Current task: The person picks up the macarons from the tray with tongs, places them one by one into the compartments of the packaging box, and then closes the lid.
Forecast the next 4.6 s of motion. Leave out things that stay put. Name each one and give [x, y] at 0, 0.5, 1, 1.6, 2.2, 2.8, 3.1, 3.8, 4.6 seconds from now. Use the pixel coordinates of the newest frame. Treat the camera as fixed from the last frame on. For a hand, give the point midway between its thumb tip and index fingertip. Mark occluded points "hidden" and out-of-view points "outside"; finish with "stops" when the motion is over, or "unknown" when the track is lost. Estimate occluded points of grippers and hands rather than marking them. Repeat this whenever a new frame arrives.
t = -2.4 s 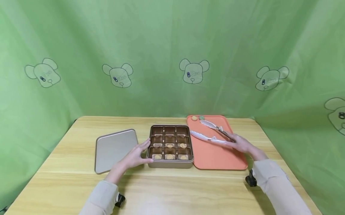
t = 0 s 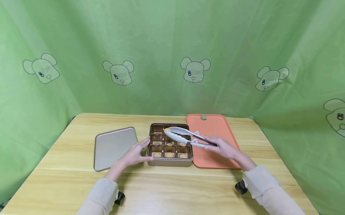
white-tipped metal tongs: [195, 139] [185, 143] [191, 141] [209, 132] [221, 133] [216, 129] [213, 128] [211, 132] [209, 137]
yellow macaron: [167, 130] [158, 140] [156, 143] stops
green macaron: [204, 117] [204, 117] [204, 117] [204, 117] [204, 117] [204, 117] [203, 117] [192, 119] [180, 132]
right hand: [212, 141] [202, 144] [206, 142] [224, 135] [235, 136] [228, 134] [225, 132] [226, 135] [225, 138]

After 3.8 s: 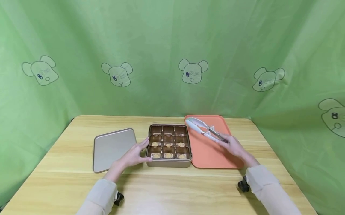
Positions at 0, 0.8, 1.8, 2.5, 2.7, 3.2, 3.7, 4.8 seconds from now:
white-tipped metal tongs: [209, 132] [208, 137] [235, 135] [249, 138] [250, 138] [251, 141] [251, 141] [252, 144]
green macaron: [191, 120] [179, 133] stops
right hand: [224, 135] [224, 139] [248, 139] [257, 144] [259, 145] [261, 147] [261, 150] [234, 144]

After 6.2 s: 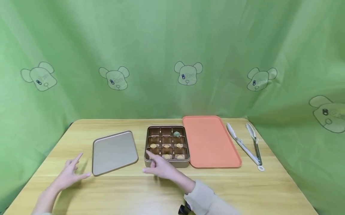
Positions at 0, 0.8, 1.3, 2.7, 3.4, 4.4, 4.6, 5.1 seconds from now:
square metal box lid: [115, 153] [115, 152] [110, 153] [109, 144] [132, 128] [160, 129] [163, 127] [165, 131]
left hand: [96, 162] [105, 164] [103, 165] [97, 159] [118, 144] [143, 134] [145, 131] [146, 131]
right hand: [154, 158] [142, 156] [137, 160] [142, 151] [166, 138] [194, 128] [196, 128] [201, 130]

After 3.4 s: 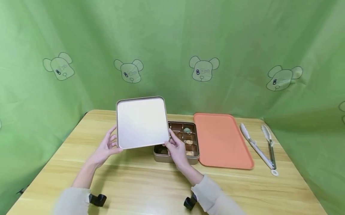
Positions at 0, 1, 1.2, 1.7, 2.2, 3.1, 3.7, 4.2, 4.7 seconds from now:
square metal box lid: [143, 122] [170, 125] [173, 123] [175, 128] [177, 133] [178, 134] [177, 137] stops
left hand: [129, 137] [153, 129] [155, 127] [156, 126] [165, 139] [166, 139] [167, 141] stops
right hand: [176, 134] [205, 127] [207, 127] [212, 129] [207, 139] [206, 143] [205, 145] stops

